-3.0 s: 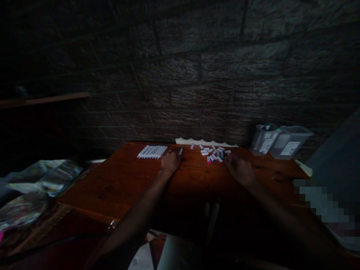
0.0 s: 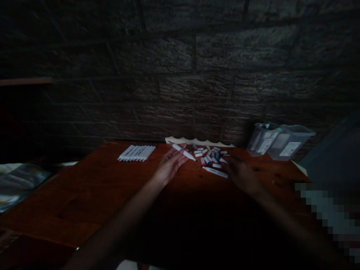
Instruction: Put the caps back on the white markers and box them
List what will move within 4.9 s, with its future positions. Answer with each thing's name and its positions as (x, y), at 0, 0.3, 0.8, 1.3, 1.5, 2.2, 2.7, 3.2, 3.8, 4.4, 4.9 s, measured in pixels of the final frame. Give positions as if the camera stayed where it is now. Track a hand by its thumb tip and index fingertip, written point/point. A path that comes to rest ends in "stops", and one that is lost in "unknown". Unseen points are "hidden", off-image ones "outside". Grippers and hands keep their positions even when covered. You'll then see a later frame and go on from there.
white marker with grey tip: (183, 151) (186, 153) (189, 156) (186, 159) (186, 155) (180, 154) (181, 156) (185, 160) (185, 156) (183, 159) (180, 157)
white marker cap: (217, 166) (217, 166) (217, 166) (217, 166) (217, 166) (217, 166) (217, 166) (217, 166) (212, 163) (204, 175) (218, 163)
left hand: (184, 151)/(185, 147) (185, 153)/(187, 145) (187, 156)/(189, 144) (187, 153)/(188, 150) (187, 151)/(187, 150) (182, 149)/(182, 151) (183, 149)/(184, 152) (190, 159)/(191, 154) (185, 152)/(187, 148) (182, 154)/(184, 143) (183, 155)/(186, 145)
right hand: (224, 164)/(220, 160) (215, 172)/(214, 167) (215, 169)/(218, 164) (226, 163)/(227, 160) (229, 168)/(228, 165) (220, 177)/(216, 176) (224, 161)/(221, 161) (213, 160)/(216, 165) (211, 166)/(209, 167) (203, 179)/(200, 173) (216, 166)/(214, 162)

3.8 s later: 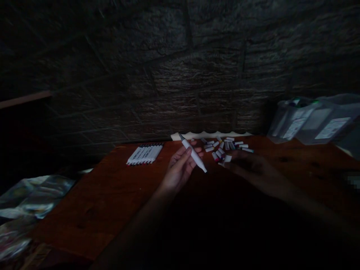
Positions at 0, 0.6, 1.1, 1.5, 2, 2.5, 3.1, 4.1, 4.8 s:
white marker with grey tip: (193, 154) (191, 156) (188, 155) (194, 162) (206, 169) stops
white marker with reddish tip: (230, 170) (230, 170) (230, 170) (229, 166) (221, 158) (212, 166) (196, 150) (191, 156) (192, 154)
white marker cap: (227, 158) (219, 174) (234, 156) (233, 165) (232, 161) (225, 170) (242, 151) (228, 170) (228, 162)
left hand: (193, 149)/(194, 144) (189, 152)/(190, 137) (191, 152)/(193, 139) (200, 164)/(198, 159) (211, 163)/(211, 156) (216, 169)/(215, 165) (185, 146)/(186, 143) (178, 146)/(180, 135) (182, 143)/(183, 135)
right hand: (226, 163)/(223, 163) (218, 179)/(214, 172) (232, 160)/(229, 156) (234, 168)/(228, 165) (227, 165)/(228, 162) (222, 174)/(223, 169) (234, 154)/(232, 150) (224, 172)/(222, 168) (227, 172)/(225, 177)

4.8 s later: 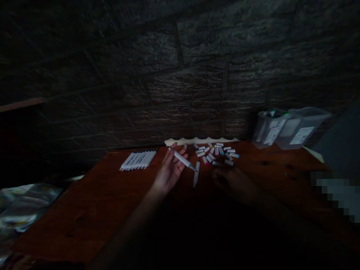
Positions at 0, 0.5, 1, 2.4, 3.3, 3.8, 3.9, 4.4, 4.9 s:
white marker with reddish tip: (183, 160) (181, 157) (184, 157) (199, 182) (195, 177) (184, 161) (184, 162) (188, 166) (188, 172)
white marker cap: (214, 167) (216, 163) (217, 174) stops
white cap with red end: hidden hidden hidden (221, 155) (229, 149) hidden hidden hidden hidden
left hand: (174, 150)/(176, 142) (177, 152)/(180, 148) (186, 156)/(187, 147) (201, 178)/(212, 180) (198, 169)/(208, 172) (186, 154)/(188, 154) (186, 154)/(188, 154) (188, 159)/(195, 158) (190, 165)/(199, 160)
right hand: (215, 177)/(214, 181) (219, 167)/(216, 159) (230, 154)/(229, 152) (225, 157)/(218, 148) (227, 153)/(224, 149) (232, 160)/(228, 156) (231, 161)/(228, 156) (216, 143)/(217, 144) (213, 138)/(211, 137)

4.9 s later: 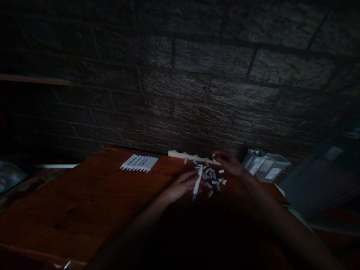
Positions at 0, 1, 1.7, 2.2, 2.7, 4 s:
white marker with reddish tip: (197, 182) (175, 172) (176, 174) (181, 176) (193, 182) (192, 197)
white marker cap: (210, 194) (210, 194) (203, 188) (193, 191) (200, 190) (202, 204)
left hand: (201, 177)/(205, 175) (168, 153)/(171, 173) (163, 157)/(169, 175) (169, 159)/(177, 176) (178, 161)/(177, 171) (182, 158)/(191, 168)
right hand: (215, 160)/(212, 158) (207, 168)/(204, 169) (207, 194)/(204, 191) (199, 198)/(196, 195) (205, 193)/(202, 192) (202, 205)/(197, 199)

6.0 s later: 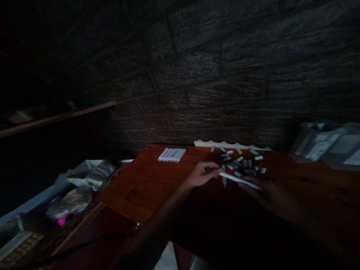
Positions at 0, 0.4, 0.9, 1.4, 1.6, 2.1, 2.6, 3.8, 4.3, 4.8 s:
white marker with reddish tip: (239, 180) (228, 186) (226, 185) (237, 177) (239, 176) (241, 179) (238, 179) (222, 179) (263, 177) (281, 181)
white marker cap: (256, 187) (242, 193) (240, 191) (250, 185) (253, 184) (254, 186) (253, 187) (232, 187) (270, 197) (283, 204)
white cap with reddish end: (223, 174) (214, 180) (213, 179) (224, 170) (220, 166) (229, 174) (225, 173) (212, 173) (257, 159) (278, 161)
left hand: (224, 169)/(225, 174) (212, 151)/(228, 165) (217, 154)/(231, 169) (226, 164)/(219, 176) (222, 162)/(218, 170) (227, 174)/(229, 172) (224, 166)/(227, 168) (200, 148)/(217, 154) (192, 148)/(209, 149) (194, 148)/(209, 150)
right hand: (243, 184)/(235, 180) (233, 191)/(226, 185) (228, 190)/(223, 187) (237, 182)/(231, 178) (240, 181)/(233, 175) (240, 184)/(234, 181) (240, 185)/(234, 182) (226, 189)/(220, 176) (258, 165)/(254, 167) (279, 162)/(274, 163)

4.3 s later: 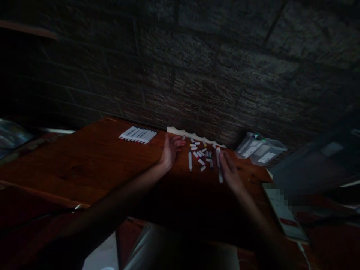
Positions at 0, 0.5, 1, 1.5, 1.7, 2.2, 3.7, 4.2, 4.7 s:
white marker with reddish tip: (219, 164) (229, 168) (234, 172) (235, 170) (233, 171) (235, 173) (237, 175) (285, 132) hidden
white marker cap: (220, 178) (226, 183) (226, 184) (230, 183) (228, 183) (227, 184) (229, 183) hidden hidden
white cap with reddish end: (218, 151) (230, 154) (241, 162) (241, 157) (239, 157) (243, 163) (245, 167) (297, 129) hidden
left hand: (166, 133)/(182, 138) (168, 133)/(181, 139) (171, 132)/(182, 141) (172, 133)/(182, 141) (172, 133)/(182, 141) (174, 133)/(182, 141) (175, 138)/(183, 141) stops
right hand: (219, 155)/(214, 157) (231, 155)/(227, 156) (247, 153)/(238, 171) (241, 154)/(234, 156) (240, 154)/(235, 159) (248, 153)/(238, 168) (253, 155)/(242, 168) (298, 120)/(283, 125) (274, 129)/(280, 127)

